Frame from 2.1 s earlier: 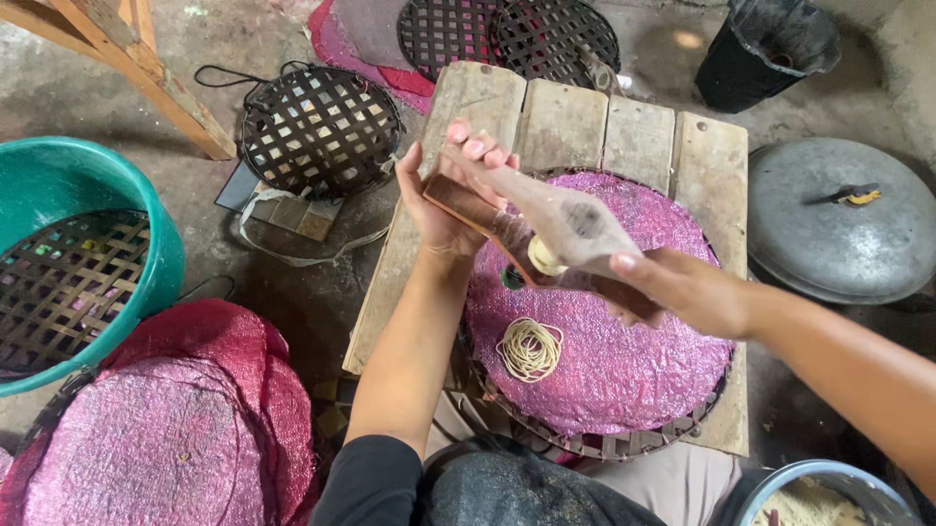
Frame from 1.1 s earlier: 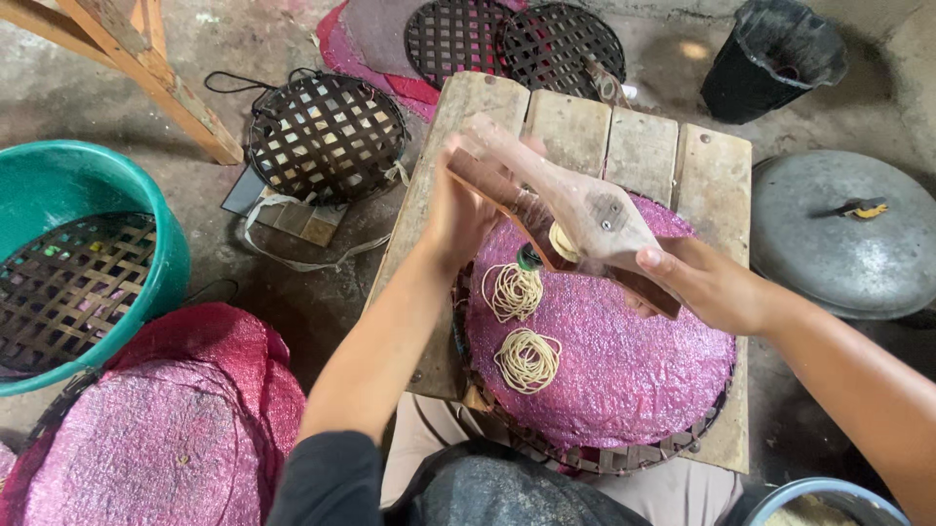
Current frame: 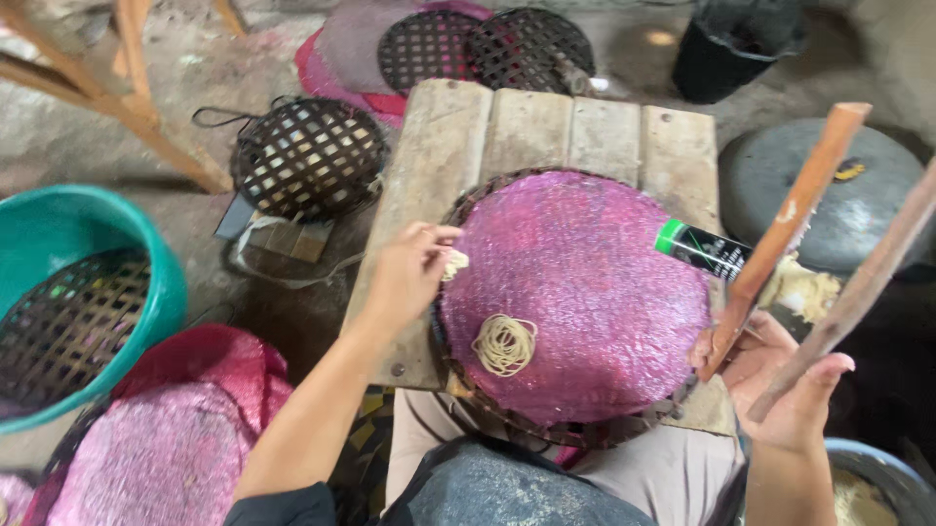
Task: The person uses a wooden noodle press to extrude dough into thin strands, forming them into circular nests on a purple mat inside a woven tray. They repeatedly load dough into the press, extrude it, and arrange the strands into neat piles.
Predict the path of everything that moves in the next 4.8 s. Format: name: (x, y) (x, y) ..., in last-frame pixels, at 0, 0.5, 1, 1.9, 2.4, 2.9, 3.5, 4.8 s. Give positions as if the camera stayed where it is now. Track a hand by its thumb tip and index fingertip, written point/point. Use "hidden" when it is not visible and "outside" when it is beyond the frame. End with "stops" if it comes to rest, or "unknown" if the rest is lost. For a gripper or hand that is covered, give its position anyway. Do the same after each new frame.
wooden noodle press: (790, 285) outside outside outside (581, 267) (480, 224) (491, 224) (536, 195)
noodle nest: (453, 263) outside hidden hidden hidden hidden hidden hidden
left hand: (449, 259)/(461, 237) (909, 476)/outside outside outside (381, 138)/(504, 91) (333, 154)/(371, 162) (344, 162)/(385, 173) (397, 95)/(448, 91)
right hand: (861, 373)/(727, 319) outside outside outside (681, 279)/(638, 319) (525, 233)/(570, 289) (531, 231)/(579, 285) (598, 192)/(590, 255)

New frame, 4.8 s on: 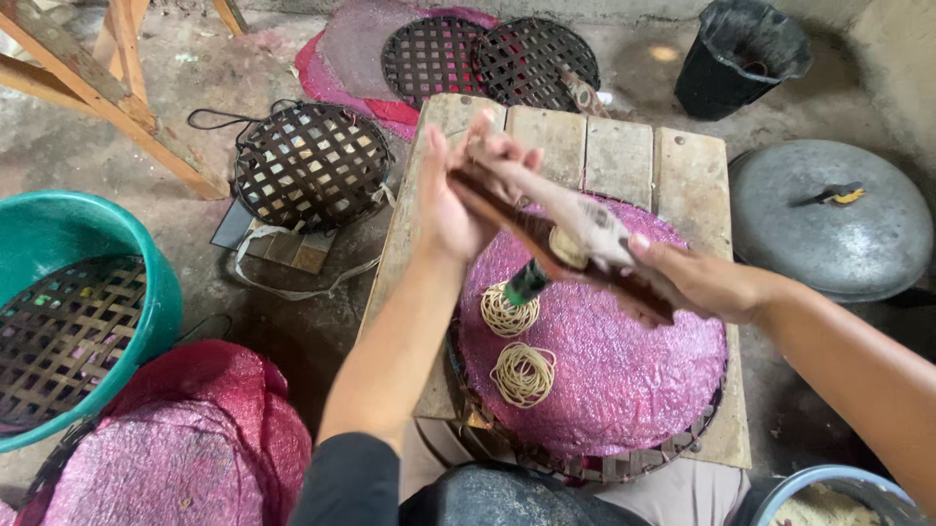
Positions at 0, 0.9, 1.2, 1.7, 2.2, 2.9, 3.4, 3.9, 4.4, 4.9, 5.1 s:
wooden noodle press: (573, 238) (575, 196) (594, 182) (622, 162) (647, 191) (654, 197) (682, 192) (764, 186) outside (609, 408) (671, 433)
left hand: (429, 128)/(486, 126) (433, 114)/(472, 137) (472, 118)/(517, 133) (523, 208)/(510, 180) (533, 98)/(568, 129) (537, 107)/(572, 137) (606, 170)/(638, 198) (602, 217)/(628, 158) outside (568, 412)/(592, 384) (594, 429)/(639, 426)
right hand: (638, 236)/(624, 298) (616, 201)/(630, 245) (637, 187)/(642, 225) (667, 183)/(652, 200) (691, 209)/(684, 218) (693, 216)/(689, 219) (737, 210)/(715, 240) (803, 225)/(764, 230) outside/(754, 514) outside (869, 408)/(874, 407)

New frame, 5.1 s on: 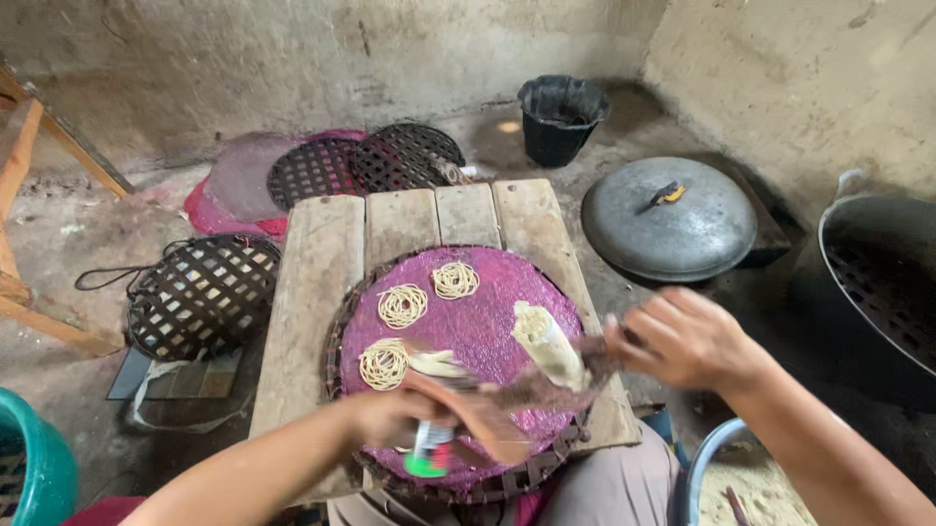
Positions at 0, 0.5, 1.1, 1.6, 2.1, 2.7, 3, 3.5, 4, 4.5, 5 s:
wooden noodle press: (490, 397) (492, 347) (506, 347) (558, 360) (735, 480) (795, 490) (773, 483) (796, 518) (762, 515) (776, 486) (818, 468)
thin wooden stick: (736, 506) (736, 506) (736, 506) (736, 506) (736, 506) outside outside outside outside outside outside
left hand: (435, 420)/(480, 407) (503, 380)/(497, 362) (523, 380)/(503, 314) (572, 393)/(555, 347) (758, 523)/(758, 480) (810, 510)/(818, 473) (787, 505)/(793, 469) outside/(822, 496) outside/(764, 515) (770, 509)/(778, 472) (819, 506)/(816, 416)
right hand: (611, 323)/(606, 319) (588, 352)/(605, 327) (515, 399)/(510, 382) (603, 408)/(567, 376) outside (817, 498)/(817, 484) outside outside outside outside outside

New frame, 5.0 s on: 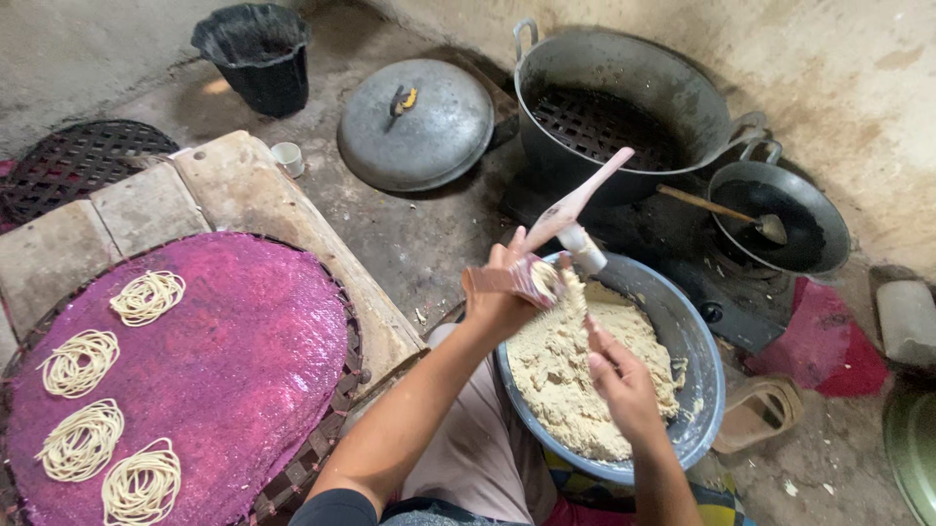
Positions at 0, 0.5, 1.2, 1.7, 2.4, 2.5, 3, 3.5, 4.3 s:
wooden noodle press: (535, 267) (471, 248) (210, 427) (202, 389) (292, 167) (330, 172) (185, 294) (58, 351) (71, 327)
woven tray with purple mat: (175, 392) (175, 392) (175, 392) (175, 392) (179, 346) (170, 353) (150, 346) stops
thin wooden stick: (591, 329) hidden hidden hidden hidden hidden hidden (185, 420) (185, 420)
left hand: (547, 296)/(517, 227) (488, 285)/(488, 271) (262, 448)/(241, 418) (110, 462)/(79, 408) (17, 494)/outside outside outside outside outside
right hand: (589, 360)/(586, 326) (581, 346)/(595, 302) (248, 435)/(179, 394) (339, 418)/(311, 386) (311, 241)/(303, 219) (341, 253)/(331, 226) (256, 304)/(247, 342) (137, 310)/(220, 350) (124, 296)/(229, 322)

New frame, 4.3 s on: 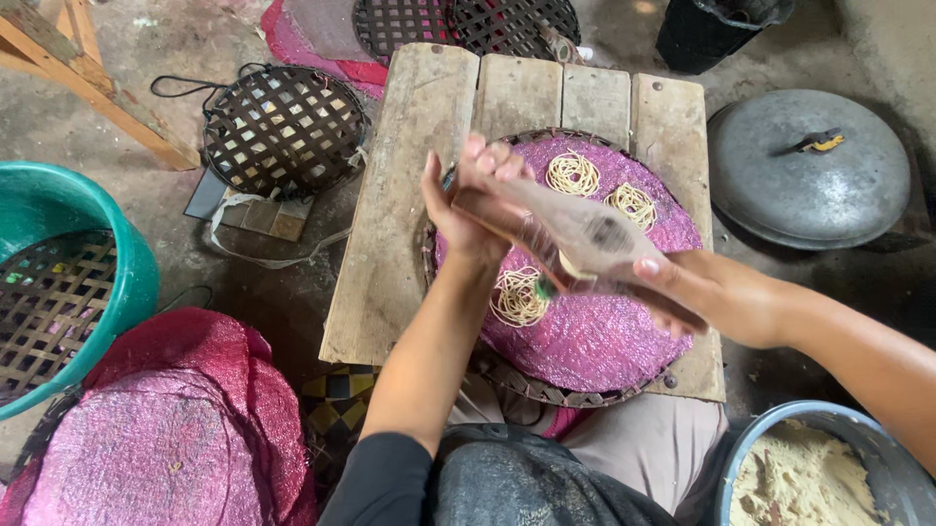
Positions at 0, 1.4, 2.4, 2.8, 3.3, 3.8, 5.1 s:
wooden noodle press: (588, 248) (781, 261) (556, 262) (558, 245) (568, 231) (592, 219) outside
noodle nest: (518, 297) (548, 270) hidden hidden hidden hidden hidden
left hand: (426, 151)/(473, 155) (548, 279)/(540, 270) (383, 165)/(431, 180) (390, 165)/(433, 179) (401, 148)/(447, 156) (504, 262)/(509, 221) outside
right hand: (641, 258)/(654, 318) (878, 343)/(727, 314) (606, 269)/(628, 324) (600, 253)/(646, 304) (615, 239)/(624, 272) (640, 238)/(626, 259) outside

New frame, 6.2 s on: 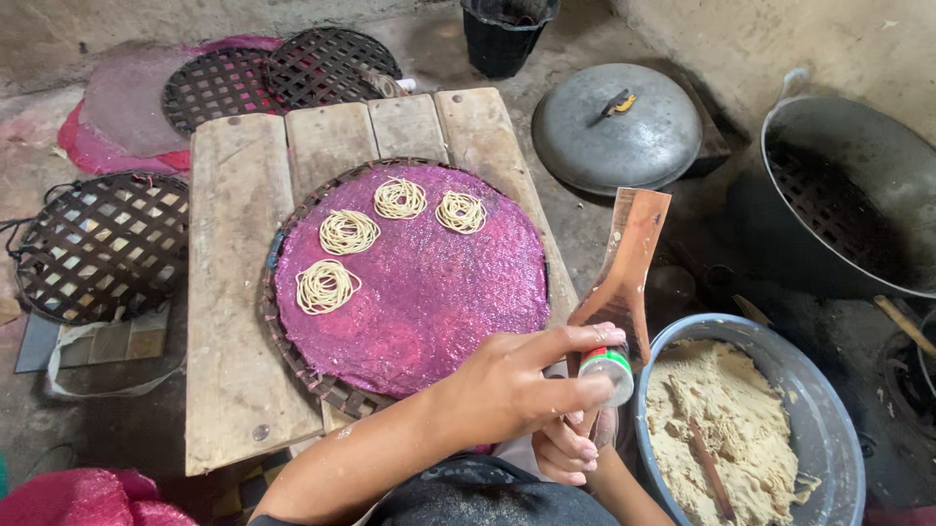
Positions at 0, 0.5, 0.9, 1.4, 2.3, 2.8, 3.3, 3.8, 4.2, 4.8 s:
wooden noodle press: (611, 329) (583, 325) (498, 262) (373, 275) (386, 243) (406, 224) (461, 224) (477, 225) (402, 205) (387, 195)
left hand: (583, 409)/(603, 389) (548, 402)/(547, 391) (357, 278)/(370, 175) (175, 255)/(232, 255) (212, 215)/(247, 217) (336, 264)/(348, 240) (369, 343)/(381, 314) (348, 294)/(350, 253) (263, 147)/(296, 163) (262, 136)/(287, 164)
right hand: (592, 398)/(584, 419) (582, 375)/(570, 427) (557, 269)/(512, 309) (415, 264)/(445, 284) (432, 235)/(470, 253) (442, 227)/(456, 243) (507, 235)/(484, 246) (520, 234)/(505, 262) (443, 200)/(465, 235) (430, 192)/(455, 213)

